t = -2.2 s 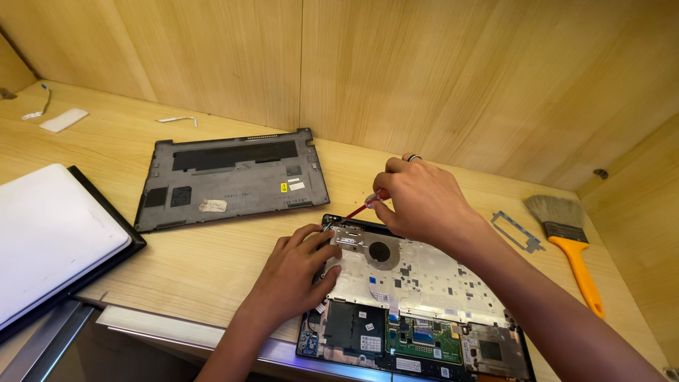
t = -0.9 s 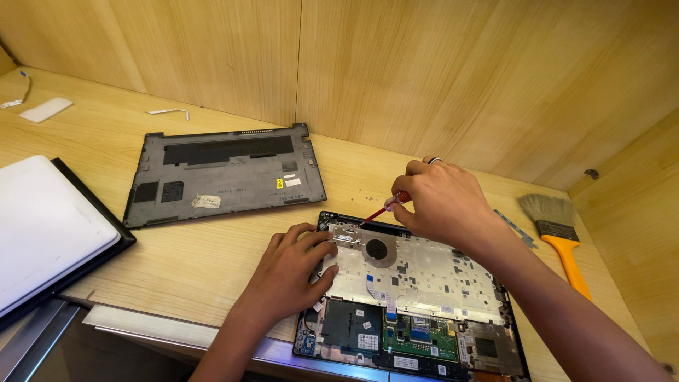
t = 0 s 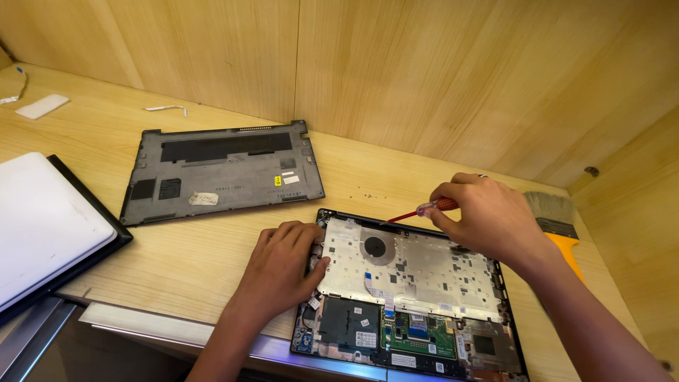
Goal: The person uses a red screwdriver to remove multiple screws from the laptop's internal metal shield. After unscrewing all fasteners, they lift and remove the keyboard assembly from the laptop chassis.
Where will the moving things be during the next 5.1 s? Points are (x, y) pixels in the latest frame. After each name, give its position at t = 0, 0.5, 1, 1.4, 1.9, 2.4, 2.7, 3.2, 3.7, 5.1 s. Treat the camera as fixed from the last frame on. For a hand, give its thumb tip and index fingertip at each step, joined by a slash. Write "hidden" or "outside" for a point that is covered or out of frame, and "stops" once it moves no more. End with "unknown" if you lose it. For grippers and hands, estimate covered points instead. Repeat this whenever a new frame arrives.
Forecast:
red screwdriver: (426, 209) (470, 244) (465, 250) (463, 250) (459, 251) (460, 251) (462, 251) (463, 252) (523, 275) (568, 310)
keyboard assembly with silver metal shield: (408, 271) (408, 271) (408, 271) (408, 271) (408, 271) (408, 272) (410, 271) (417, 273) (441, 277) (441, 277)
left hand: (325, 262)/(322, 239) (376, 251)/(373, 235) (376, 245)/(368, 226) (359, 260)/(357, 229) (344, 308)/(356, 230) (344, 299)/(352, 241) (342, 295)/(348, 244) (341, 295)/(348, 246) (395, 296)/(405, 230) (484, 324)/(508, 310)
right hand: (427, 210)/(436, 209) (477, 247)/(477, 252) (473, 253)/(475, 257) (472, 255)/(477, 256) (468, 255)/(474, 256) (470, 256)/(476, 255) (470, 256)/(476, 255) (472, 258)/(475, 258) (531, 287)/(537, 277) (562, 314)/(575, 307)

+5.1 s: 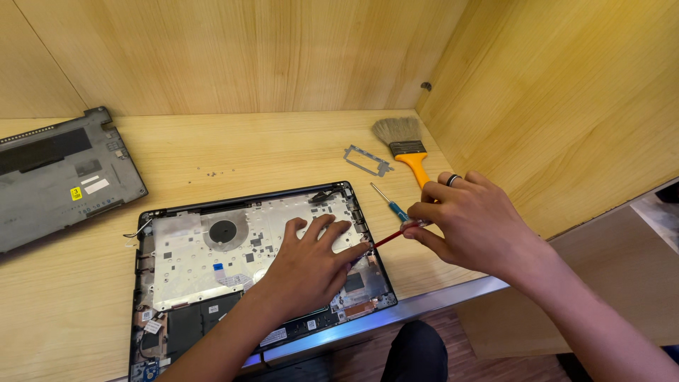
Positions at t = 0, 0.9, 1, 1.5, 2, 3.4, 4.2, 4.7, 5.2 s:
red screwdriver: (408, 226) (377, 236) (378, 237) (380, 231) (383, 223) (382, 213) (376, 197) (391, 204) (381, 204)
left hand: (349, 265)/(367, 244) (347, 265)/(359, 251) (345, 266)/(359, 251) (346, 260)/(346, 257) (389, 241)/(385, 236) (390, 228)/(390, 220) (395, 233)/(375, 222) (399, 232)/(394, 222) (395, 226)/(382, 207)
right hand: (403, 233)/(415, 221) (391, 229)/(403, 223) (400, 224)/(411, 226) (360, 240)/(357, 241) (385, 217)/(418, 218) (392, 224)/(388, 205) (365, 194)/(398, 202) (386, 207)/(398, 197) (390, 205)/(393, 197)

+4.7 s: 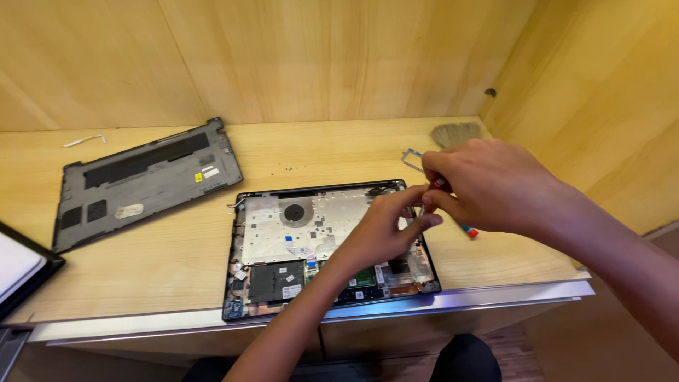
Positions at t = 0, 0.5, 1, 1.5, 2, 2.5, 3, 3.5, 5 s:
red screwdriver: (434, 191) (426, 191) (434, 186) (436, 196) (438, 201) (459, 197) (436, 209) (442, 213) (455, 201)
left hand: (440, 215)/(437, 208) (439, 213)/(428, 196) (451, 214)/(437, 200) (443, 218)/(442, 207) (436, 236)/(435, 211) (414, 227)/(417, 228) (277, 162)/(273, 170) (279, 173)/(275, 176) (412, 249)/(414, 227)
right hand: (429, 193)/(442, 186) (432, 191)/(437, 185) (439, 192)/(440, 185) (440, 193)/(446, 187) (444, 203)/(442, 192) (483, 194)/(475, 174) (460, 213)/(462, 205) (466, 219)/(468, 214) (449, 209)/(469, 211)

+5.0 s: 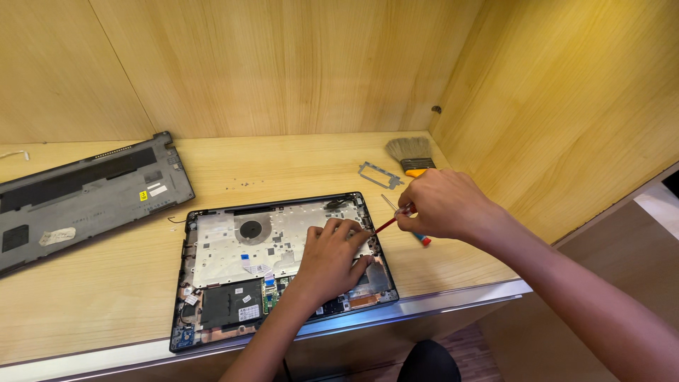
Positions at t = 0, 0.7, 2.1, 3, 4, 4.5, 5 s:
red screwdriver: (404, 212) (384, 220) (379, 195) (389, 197) (412, 195) (401, 193) (394, 192)
left hand: (367, 260)/(369, 239) (364, 259)/(368, 240) (381, 222)/(388, 212) (390, 230)/(389, 211) (231, 183)/(233, 186) (322, 217)/(328, 209) (360, 224)/(364, 222)
right hand: (399, 220)/(418, 221) (406, 214)/(409, 212) (379, 187)/(376, 183) (383, 188)/(385, 175) (421, 183)/(425, 165) (412, 184)/(410, 165) (400, 183)/(399, 165)

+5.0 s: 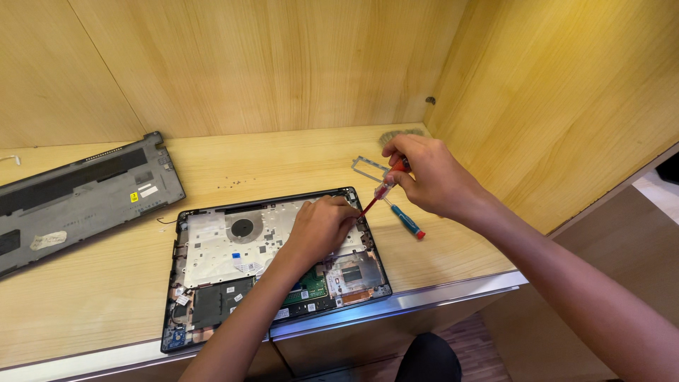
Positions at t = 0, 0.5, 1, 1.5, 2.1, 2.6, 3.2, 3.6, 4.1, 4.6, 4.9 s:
red screwdriver: (384, 188) (369, 191) (360, 185) (362, 192) (363, 191) (363, 177) (353, 179) (362, 181) (351, 164) (382, 171) (384, 178)
left hand: (352, 220)/(357, 219) (362, 216)/(369, 210) (360, 210)/(363, 209) (361, 210)/(363, 209) (369, 209)/(365, 202) (373, 205)/(363, 186) (381, 203)/(361, 186) (369, 212)/(366, 178) (314, 202)/(319, 202) (223, 182)/(219, 183) (241, 180)/(236, 177)
right hand: (391, 178)/(389, 160) (373, 181)/(369, 166) (338, 164)/(368, 163) (359, 175)/(376, 176) (344, 168)/(381, 170) (351, 174)/(376, 164) (352, 176)/(357, 164) (365, 170)/(363, 165) (369, 144)/(365, 135) (399, 158)/(397, 150) (395, 167)/(392, 158)

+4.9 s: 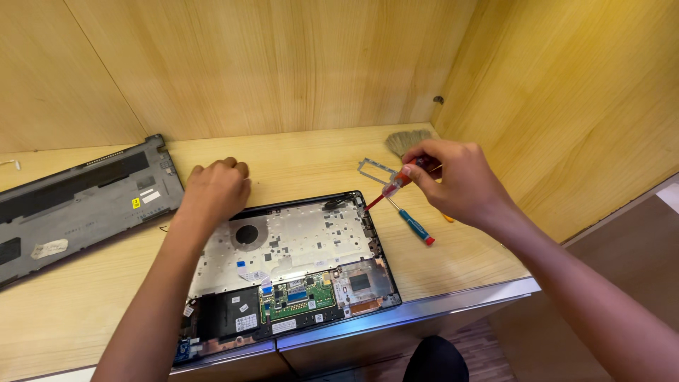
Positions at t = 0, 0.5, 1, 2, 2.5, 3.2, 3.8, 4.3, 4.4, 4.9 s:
red screwdriver: (396, 184) (380, 179) (378, 176) (369, 177) (369, 181) (369, 189) (359, 176) (360, 171) (347, 171) (356, 175)
left hand: (246, 184)/(241, 180) (352, 210)/(356, 207) (353, 209)/(356, 208) (365, 191)/(368, 186) (363, 193)/(367, 186) (368, 198)/(376, 189) (361, 196)/(364, 187) (368, 199)/(359, 192) (363, 194)/(349, 187) (371, 188)/(362, 156)
right hand: (408, 172)/(405, 164) (387, 164)/(386, 159) (380, 161)/(380, 156) (368, 158)/(380, 165) (366, 165)/(386, 157) (391, 178)/(363, 178) (357, 168)/(364, 162) (344, 179)/(380, 156) (356, 165)/(381, 164) (358, 158)/(360, 149)

